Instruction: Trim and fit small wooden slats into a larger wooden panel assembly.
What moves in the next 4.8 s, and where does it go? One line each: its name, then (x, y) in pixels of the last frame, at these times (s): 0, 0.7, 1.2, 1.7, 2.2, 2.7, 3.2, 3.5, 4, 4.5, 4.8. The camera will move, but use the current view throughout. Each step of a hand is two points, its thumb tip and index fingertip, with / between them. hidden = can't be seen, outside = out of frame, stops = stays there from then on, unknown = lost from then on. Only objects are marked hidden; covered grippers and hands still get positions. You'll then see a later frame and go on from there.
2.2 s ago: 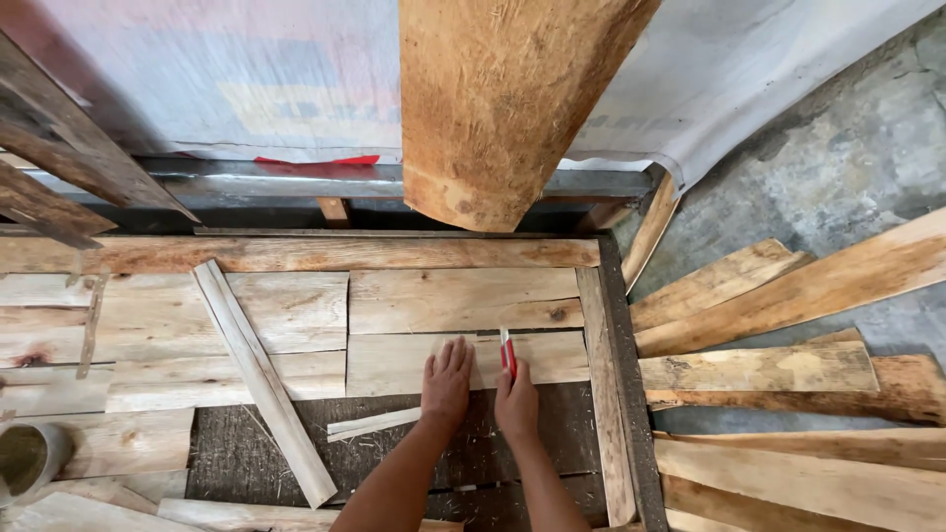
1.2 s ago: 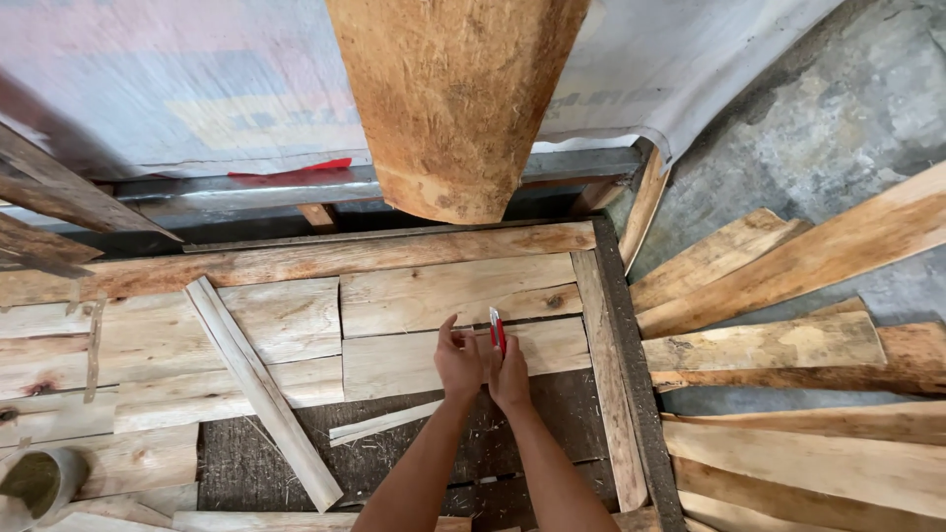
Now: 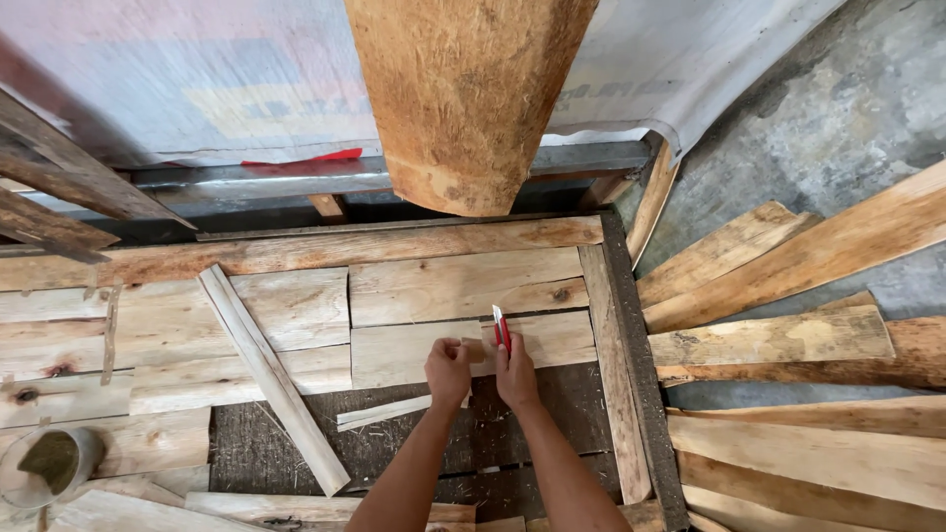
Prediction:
red utility knife: (503, 331) (501, 329) (503, 330) (541, 349) (528, 357) (545, 371) (497, 396) (461, 421) (472, 446) (441, 428) (423, 409)
short wide pale wooden slat: (538, 340) (538, 340) (538, 340) (541, 340) (537, 341) (517, 345) (460, 442) (419, 476) (365, 454) (344, 462) (351, 471)
left hand: (463, 345)/(458, 347) (470, 372)/(463, 357) (479, 364)/(480, 336) (487, 366)/(479, 358) (497, 369)/(487, 366) (477, 372)/(472, 369) (411, 387)/(416, 389) (386, 405)/(382, 391) (362, 435)/(368, 431) (386, 451)/(385, 417) (384, 462)/(388, 428)
right hand: (501, 343)/(503, 335) (501, 342)/(501, 335) (502, 341)/(504, 334) (528, 354)/(533, 355) (514, 367)/(521, 371) (529, 375)/(538, 376) (482, 405)/(489, 386) (439, 434)/(441, 418) (446, 454)/(455, 445) (429, 438)/(441, 430) (410, 420)/(427, 396)

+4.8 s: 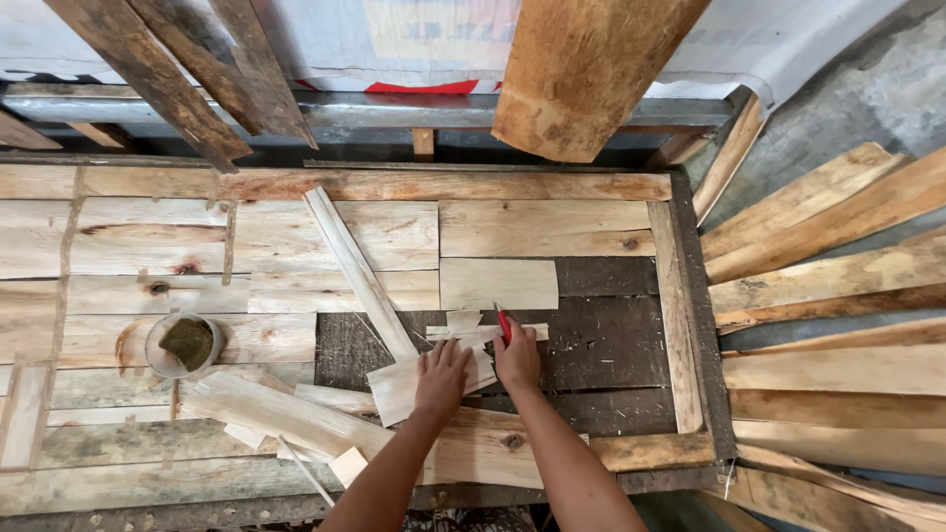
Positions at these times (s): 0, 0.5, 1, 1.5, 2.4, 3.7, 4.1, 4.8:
red utility knife: (504, 328) (490, 330) (543, 355) (501, 373) (495, 383) hidden hidden hidden
small narrow wood offcut: (508, 329) (516, 340) (524, 352) (504, 369) stops
left hand: (464, 373)/(468, 345) (464, 382)/(465, 348) (453, 390)/(477, 356) (467, 398)/(475, 359) (470, 400)/(478, 362) (472, 406)/(476, 361) stops
right hand: (493, 336)/(508, 317) (479, 333)/(487, 331) (530, 359)/(541, 355) (501, 385)/(511, 355) (494, 401)/(506, 366) (486, 398)/(495, 362) (486, 402)/(495, 364) (487, 415)/(499, 373)

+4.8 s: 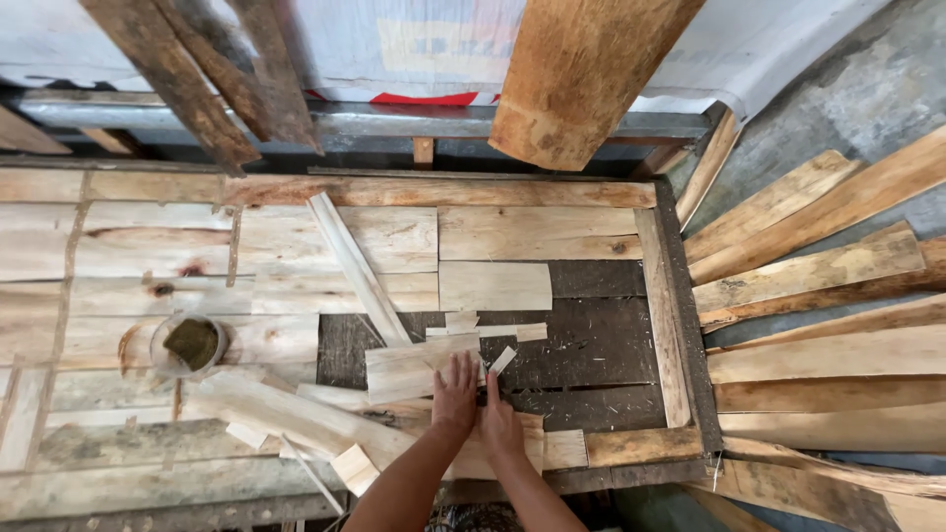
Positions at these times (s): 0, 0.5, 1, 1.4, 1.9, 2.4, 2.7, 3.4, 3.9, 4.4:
red utility knife: hidden (490, 370) (504, 373) (515, 376) (532, 363) (551, 374) stops
left hand: (474, 404)/(476, 361) (470, 397)/(475, 358) (469, 402)/(474, 358) (465, 390)/(473, 358) (450, 396)/(463, 359) (463, 358)/(460, 336) (474, 340)/(474, 315) (465, 327)/(470, 314) (471, 316)/(474, 309) (454, 449)/(457, 443)
right hand: (487, 408)/(497, 368) (490, 385)/(500, 354) (488, 393)/(495, 360) (516, 387)/(521, 382) (531, 374)/(539, 352) (494, 374)/(486, 366) (496, 370)/(494, 366) (503, 328)/(501, 317) (502, 316)/(505, 312) (483, 465)/(483, 453)

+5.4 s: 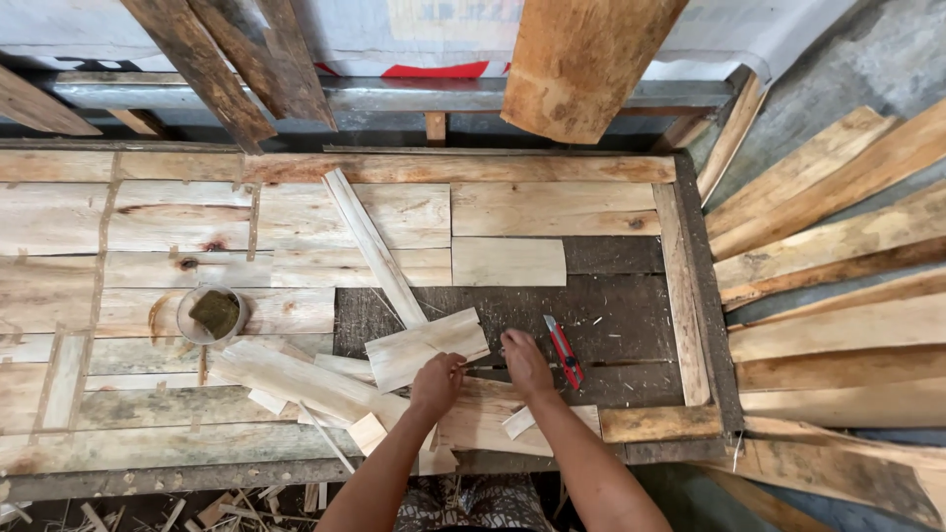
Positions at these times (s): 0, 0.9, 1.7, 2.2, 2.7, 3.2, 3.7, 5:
short wide pale wooden slat: (427, 349) (432, 345) (464, 322) (503, 299) (541, 288) (580, 263) (608, 253) (623, 245)
left hand: (460, 370)/(464, 362) (435, 346)/(429, 321) (465, 326)/(462, 325) (497, 297)/(495, 293) (499, 289)/(493, 285) (534, 273)/(531, 272) (566, 257)/(559, 247) (578, 254)/(573, 243)
right hand: (506, 353)/(503, 334) (468, 412)/(471, 409) (511, 345)/(501, 352) (537, 333)/(539, 328) (594, 304)/(593, 296) (619, 283)/(621, 283) (642, 274)/(653, 278) (651, 263)/(670, 257)

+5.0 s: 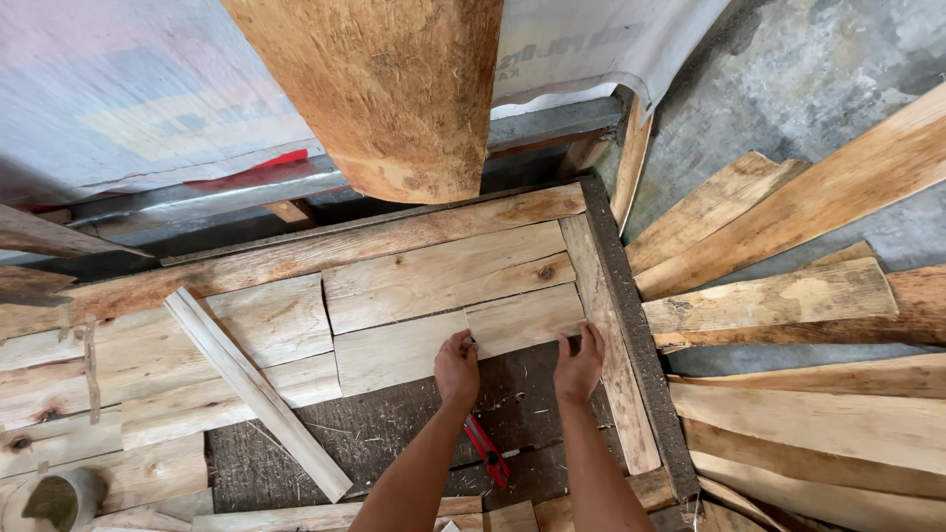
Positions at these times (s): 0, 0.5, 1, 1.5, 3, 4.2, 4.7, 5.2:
left hand: (474, 346)/(468, 331) (472, 343)/(468, 335) (473, 345)/(468, 327) (472, 348)/(471, 329) (457, 373)/(468, 328) (462, 364)/(465, 338) (468, 353)/(465, 341) (474, 347)/(463, 331)
right hand: (561, 335)/(582, 324) (559, 335)/(580, 323) (552, 336)/(569, 318) (534, 335)/(568, 313) (530, 334)/(561, 310) (534, 334)/(563, 311) (522, 335)/(564, 312) (523, 337)/(565, 314)

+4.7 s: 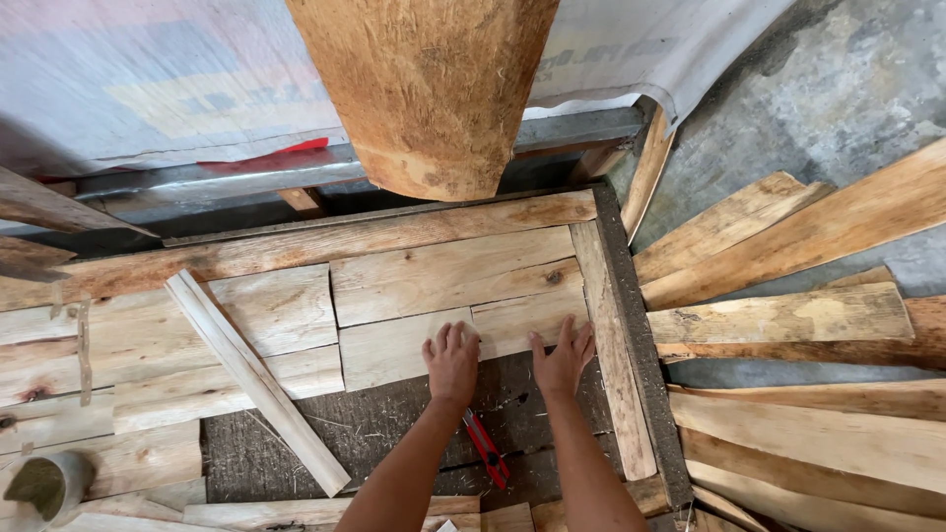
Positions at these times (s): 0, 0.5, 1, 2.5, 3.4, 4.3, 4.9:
right hand: (530, 335)/(572, 314) (531, 336)/(573, 316) (533, 335)/(575, 314) (508, 334)/(544, 307) (490, 332)/(544, 306) (492, 332)/(546, 305) (478, 349)/(527, 307)

